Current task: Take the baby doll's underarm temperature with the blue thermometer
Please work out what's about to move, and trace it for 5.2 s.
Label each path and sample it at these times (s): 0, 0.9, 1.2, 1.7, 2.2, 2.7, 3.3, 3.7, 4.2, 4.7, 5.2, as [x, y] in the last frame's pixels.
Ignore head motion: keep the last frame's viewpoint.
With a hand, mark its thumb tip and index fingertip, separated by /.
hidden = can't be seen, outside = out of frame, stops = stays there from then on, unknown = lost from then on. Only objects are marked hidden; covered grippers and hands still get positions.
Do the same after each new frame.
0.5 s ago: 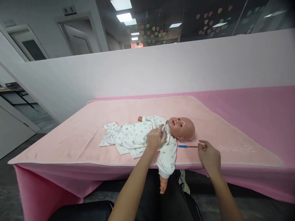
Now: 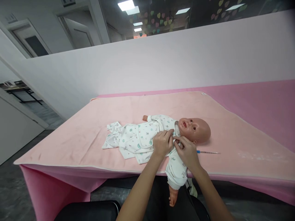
left hand: [170, 135]/[173, 131] [174, 138]/[175, 133] [172, 136]/[174, 132] [172, 138]/[174, 131] [175, 138]/[175, 129] [174, 139]/[175, 132] [173, 138]/[174, 133] [172, 137]/[174, 132] [170, 138]/[173, 134] [162, 145]/[167, 138] [135, 143]/[135, 139]

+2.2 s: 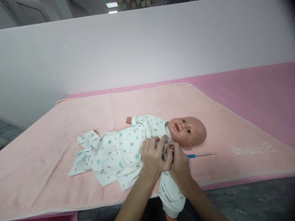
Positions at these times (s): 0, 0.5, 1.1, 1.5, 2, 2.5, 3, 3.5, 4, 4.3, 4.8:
white patterned baby onesie: [129, 149] [129, 149] [129, 150] [128, 150] [129, 151] [131, 153] [134, 155] [132, 157] [132, 156] stops
left hand: [169, 149]/[166, 136] [167, 150]/[167, 140] [165, 149]/[167, 142] [165, 150]/[166, 141] [162, 152]/[165, 145] [153, 163]/[158, 152] [114, 168]/[114, 161] [172, 140]/[172, 138] [165, 136]/[164, 134] [163, 137]/[162, 135] [163, 138]/[162, 136]
right hand: [169, 148]/[167, 148] [171, 147]/[170, 148] [168, 148]/[167, 146] [167, 151]/[163, 148] [166, 152]/[166, 154] [173, 149]/[170, 147] [174, 148]/[169, 145] [174, 147]/[169, 143] [172, 147]/[167, 142] [170, 145]/[164, 141] [166, 143]/[162, 139]

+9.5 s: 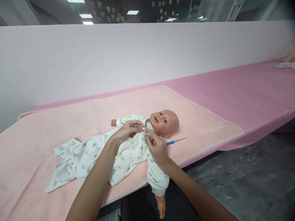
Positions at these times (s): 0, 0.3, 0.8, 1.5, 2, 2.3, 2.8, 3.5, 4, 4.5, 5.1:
white patterned baby onesie: [120, 153] [120, 154] [119, 154] [120, 154] [120, 153] [121, 156] [121, 155] [125, 149] [125, 148] [124, 150] [117, 156]
left hand: [144, 130]/[144, 128] [144, 131]/[144, 127] [144, 130]/[144, 126] [144, 130]/[145, 125] [144, 133]/[147, 126] [143, 131]/[146, 127] [133, 144]/[136, 140] [137, 146]/[138, 143] [137, 148]/[137, 148] [134, 149]/[135, 150] [131, 164]/[130, 163]
right hand: [148, 135]/[145, 130] [149, 136]/[144, 132] [150, 137]/[144, 134] [150, 137]/[145, 130] [147, 139]/[141, 129] [139, 145]/[135, 133] [141, 145]/[133, 138] [141, 142]/[136, 139] [141, 143]/[138, 143] [140, 144]/[137, 144] [141, 144]/[139, 143]

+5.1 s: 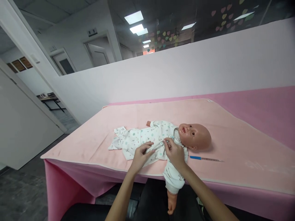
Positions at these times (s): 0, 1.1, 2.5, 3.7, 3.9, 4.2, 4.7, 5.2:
white patterned baby onesie: [147, 142] [148, 142] [152, 139] [143, 142] [144, 141] [145, 141] [143, 141] [143, 139]
right hand: [166, 142]/[165, 141] [159, 150]/[154, 145] [157, 147]/[157, 148] stops

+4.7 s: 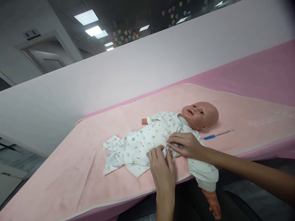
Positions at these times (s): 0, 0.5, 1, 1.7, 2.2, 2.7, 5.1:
left hand: [168, 151]/[165, 148] [166, 153]/[168, 151] [165, 155]/[168, 155] [164, 157]/[168, 153] [165, 152]/[166, 153] [156, 150]/[157, 152] unknown

